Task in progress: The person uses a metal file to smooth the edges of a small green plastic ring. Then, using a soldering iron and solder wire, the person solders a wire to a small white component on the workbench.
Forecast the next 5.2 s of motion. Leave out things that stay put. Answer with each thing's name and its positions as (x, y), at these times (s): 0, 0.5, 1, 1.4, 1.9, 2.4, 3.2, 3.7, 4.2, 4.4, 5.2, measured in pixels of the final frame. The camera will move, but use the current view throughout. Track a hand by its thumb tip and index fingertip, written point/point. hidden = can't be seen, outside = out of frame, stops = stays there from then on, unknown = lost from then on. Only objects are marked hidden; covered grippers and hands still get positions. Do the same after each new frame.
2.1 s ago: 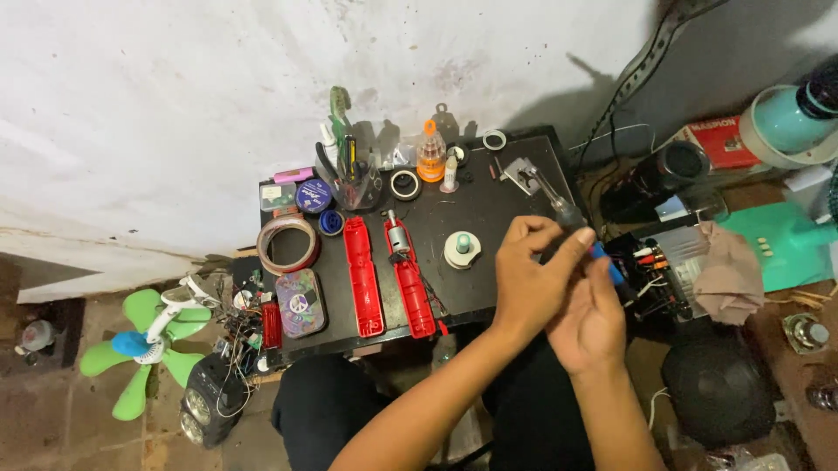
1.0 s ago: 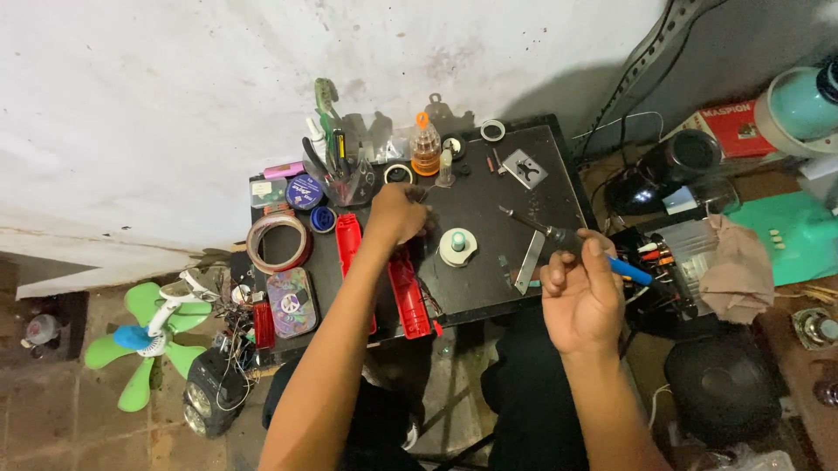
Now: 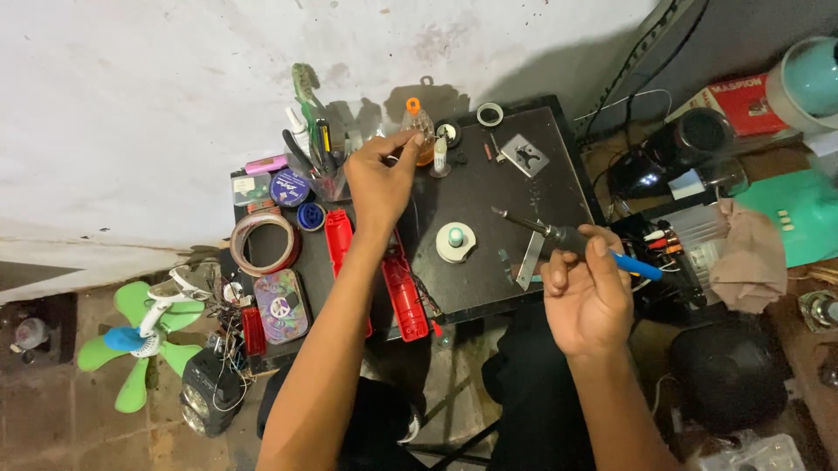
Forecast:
thin solder wire: (424, 135) (425, 139) (425, 140) (426, 139) (426, 139) (426, 139) (435, 226) stops
left hand: (420, 137)/(417, 130) (421, 139)/(417, 132) (419, 139)/(417, 132) (418, 139)/(417, 133) (420, 141)/(417, 134) (419, 141)/(418, 135) (430, 228)/(433, 221) stops

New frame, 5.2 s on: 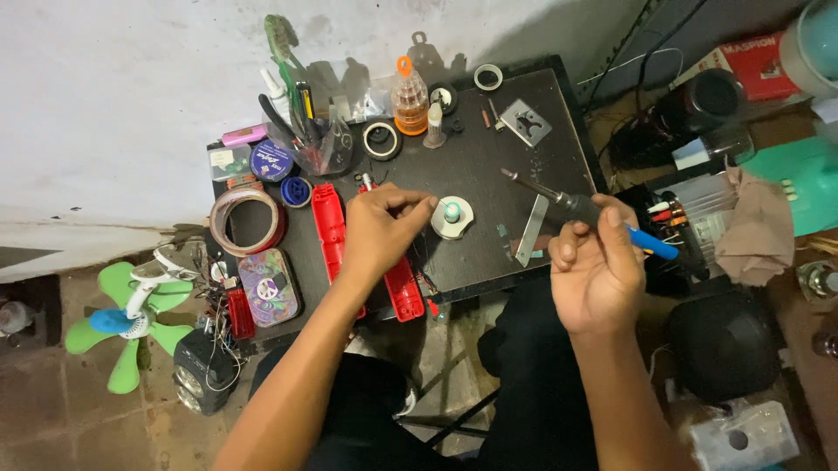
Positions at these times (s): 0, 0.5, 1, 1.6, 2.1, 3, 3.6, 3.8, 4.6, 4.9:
blue-handled soldering iron: (588, 211) (564, 229) (572, 216) (551, 224) (544, 224) (539, 227) stops
right hand: (612, 215)/(601, 201) (559, 232)/(557, 208) (566, 218)/(567, 194) (540, 220)/(537, 207) (534, 219)/(531, 208) stops

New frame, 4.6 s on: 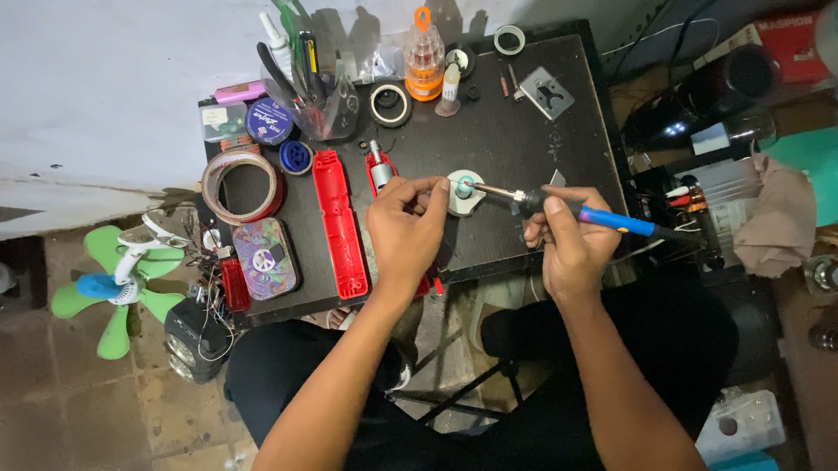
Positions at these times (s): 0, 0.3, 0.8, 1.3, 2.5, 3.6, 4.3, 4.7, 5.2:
blue-handled soldering iron: (558, 207) (558, 208) (563, 207) (559, 209) (562, 208) (557, 209) (574, 195) (590, 171) (579, 124)
right hand: (549, 198)/(546, 188) (548, 199)/(545, 188) (552, 198)/(551, 187) (547, 199)/(546, 189) (549, 199)/(548, 190) (547, 201)/(547, 191) (567, 194)/(564, 174) (590, 171)/(580, 152) (578, 130)/(574, 104)

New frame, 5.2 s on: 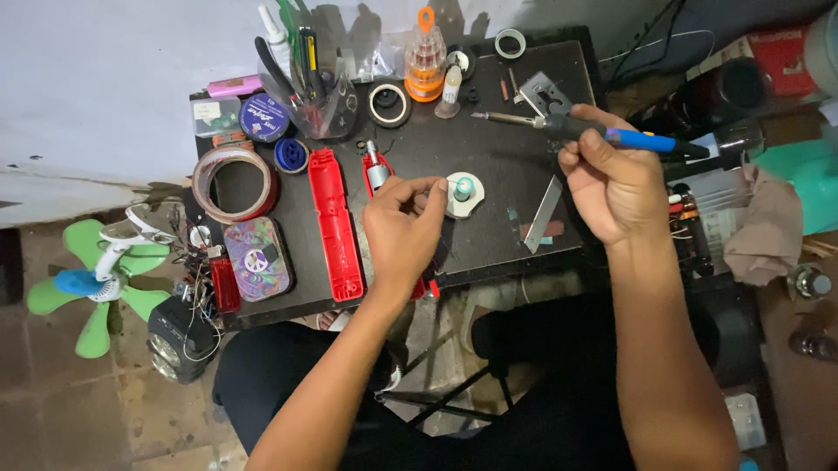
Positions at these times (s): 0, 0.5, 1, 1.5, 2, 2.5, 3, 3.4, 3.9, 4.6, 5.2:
blue-handled soldering iron: (581, 131) (565, 113) (547, 117) stops
right hand: (580, 137)/(576, 110) (569, 107)/(566, 84) (546, 106)/(555, 95) (549, 108)/(557, 90) (545, 107)/(555, 87) (543, 109)/(554, 88) (544, 108)/(555, 89) (543, 106)/(553, 90) (544, 108)/(555, 89) stops

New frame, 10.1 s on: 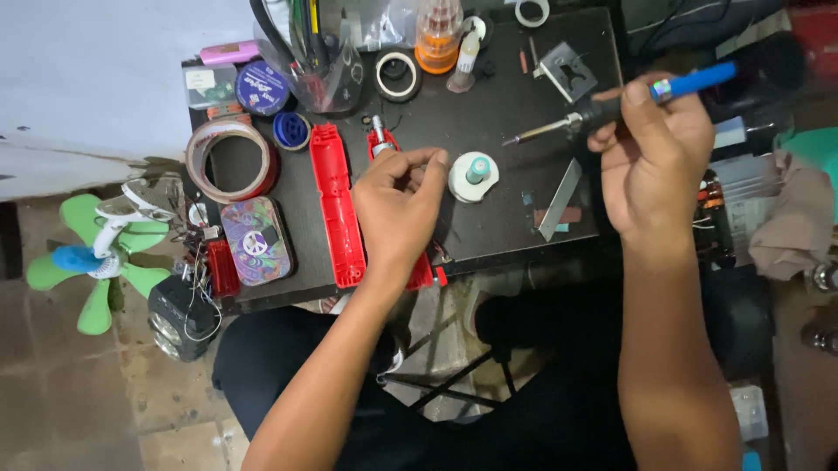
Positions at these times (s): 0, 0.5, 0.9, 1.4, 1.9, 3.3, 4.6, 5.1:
blue-handled soldering iron: (621, 105) (627, 158) (631, 165) (608, 163) (638, 161) (627, 163) (635, 165) (637, 164)
thin solder wire: (449, 152) (421, 143) (413, 139) hidden hidden hidden hidden hidden
left hand: (438, 156)/(444, 159) (406, 155)/(403, 149) (399, 156)/(394, 148) (402, 154)/(395, 136) (483, 176)/(482, 158) (490, 178)/(482, 150) (482, 176)/(479, 155) (483, 163)/(476, 153)
right hand: (628, 85)/(634, 92) (637, 125)/(638, 157) (658, 132)/(618, 146) (609, 158)/(595, 145) (645, 154)/(632, 146) (635, 152)/(620, 151) (643, 151)/(628, 153) (648, 152)/(630, 153)

